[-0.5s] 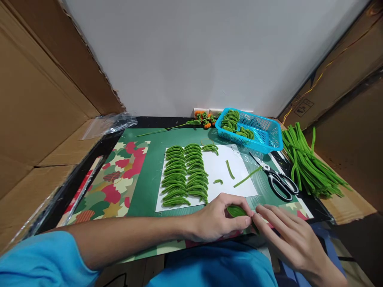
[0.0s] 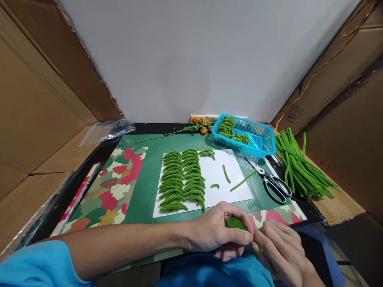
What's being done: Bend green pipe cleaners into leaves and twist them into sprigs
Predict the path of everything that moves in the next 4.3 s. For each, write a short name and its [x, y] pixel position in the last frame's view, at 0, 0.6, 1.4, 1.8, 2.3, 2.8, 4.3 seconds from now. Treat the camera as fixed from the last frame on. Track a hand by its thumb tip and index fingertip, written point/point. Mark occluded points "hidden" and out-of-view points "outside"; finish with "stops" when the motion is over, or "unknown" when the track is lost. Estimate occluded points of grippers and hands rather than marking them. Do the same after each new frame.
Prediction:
green pipe cleaner leaf: [237, 224] [235, 217] [232, 201] [233, 202] [234, 204] hidden [236, 200]
left hand: [261, 241]/[252, 243] [260, 229]/[248, 227] [249, 211]/[246, 212] [242, 216]/[245, 220] [264, 214]/[248, 215] [249, 208]/[247, 214] [255, 201]/[243, 211]
right hand: [254, 239]/[250, 244] [252, 224]/[247, 231] [252, 203]/[252, 225] [253, 200]/[252, 220] [258, 214]/[254, 225] [252, 202]/[250, 219] [250, 207]/[245, 214]

